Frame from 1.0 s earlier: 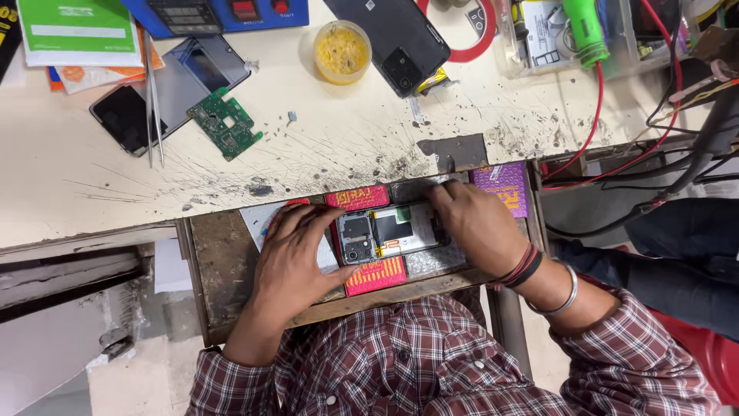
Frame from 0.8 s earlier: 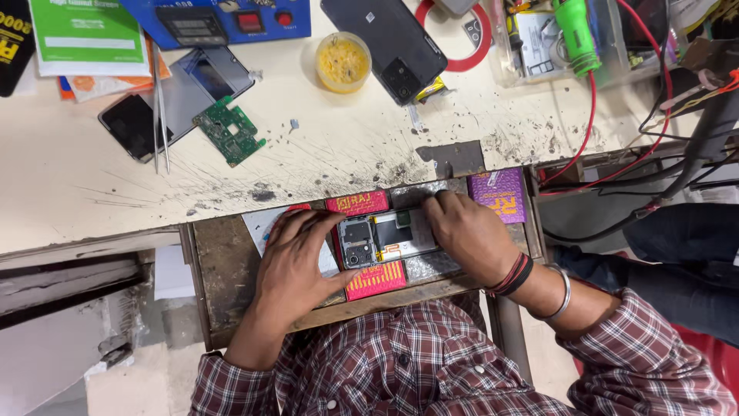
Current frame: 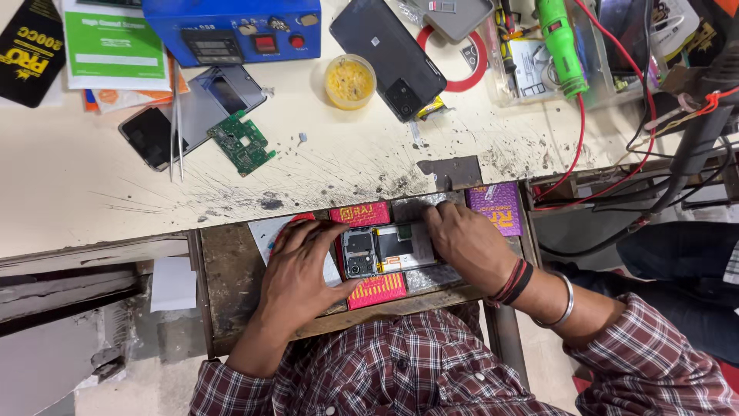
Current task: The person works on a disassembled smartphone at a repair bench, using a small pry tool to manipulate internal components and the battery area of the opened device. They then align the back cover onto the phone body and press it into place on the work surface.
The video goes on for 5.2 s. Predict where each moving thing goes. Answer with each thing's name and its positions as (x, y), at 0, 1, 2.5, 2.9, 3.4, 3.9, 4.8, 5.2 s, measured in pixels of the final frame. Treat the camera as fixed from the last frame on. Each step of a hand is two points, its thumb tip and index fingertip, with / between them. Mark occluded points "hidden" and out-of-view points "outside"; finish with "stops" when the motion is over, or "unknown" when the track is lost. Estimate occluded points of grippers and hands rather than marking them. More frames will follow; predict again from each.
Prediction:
opened smartphone with exposed battery: (394, 248) (391, 251) (394, 250) (400, 252) (406, 251) (411, 251) (419, 251) (420, 251)
small blue pry tool: (400, 273) hidden (474, 229) (475, 237) (476, 247) (478, 260) stops
left hand: (356, 285)/(339, 224) (355, 286)/(343, 221) (361, 290)/(348, 229) (366, 290)/(359, 233) (366, 282)/(354, 228) (375, 277)/(364, 228) (311, 254)/(311, 254) (288, 256)/(292, 248)
right hand: (440, 231)/(441, 221) (445, 257)/(428, 229) (473, 254)/(481, 237) (448, 258)/(457, 222) (456, 250)/(453, 232) (466, 236)/(458, 219) (471, 238)/(462, 222) (473, 238)/(466, 219)

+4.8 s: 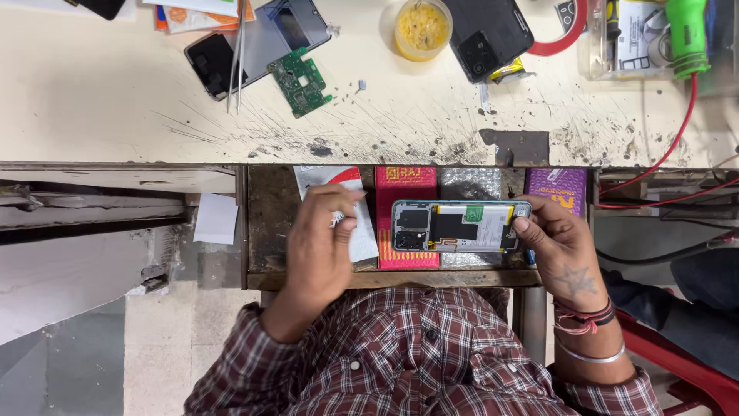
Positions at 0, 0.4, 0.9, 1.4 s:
opened smartphone with exposed battery: (460, 226) (460, 227) (435, 242) (388, 151)
left hand: (351, 209)/(351, 209) (328, 207)/(333, 200) (404, 256)/(434, 259) (377, 198)/(369, 127)
right hand: (520, 222)/(512, 205) (522, 223)/(518, 202) (486, 216)/(474, 197) (536, 173)/(531, 147)

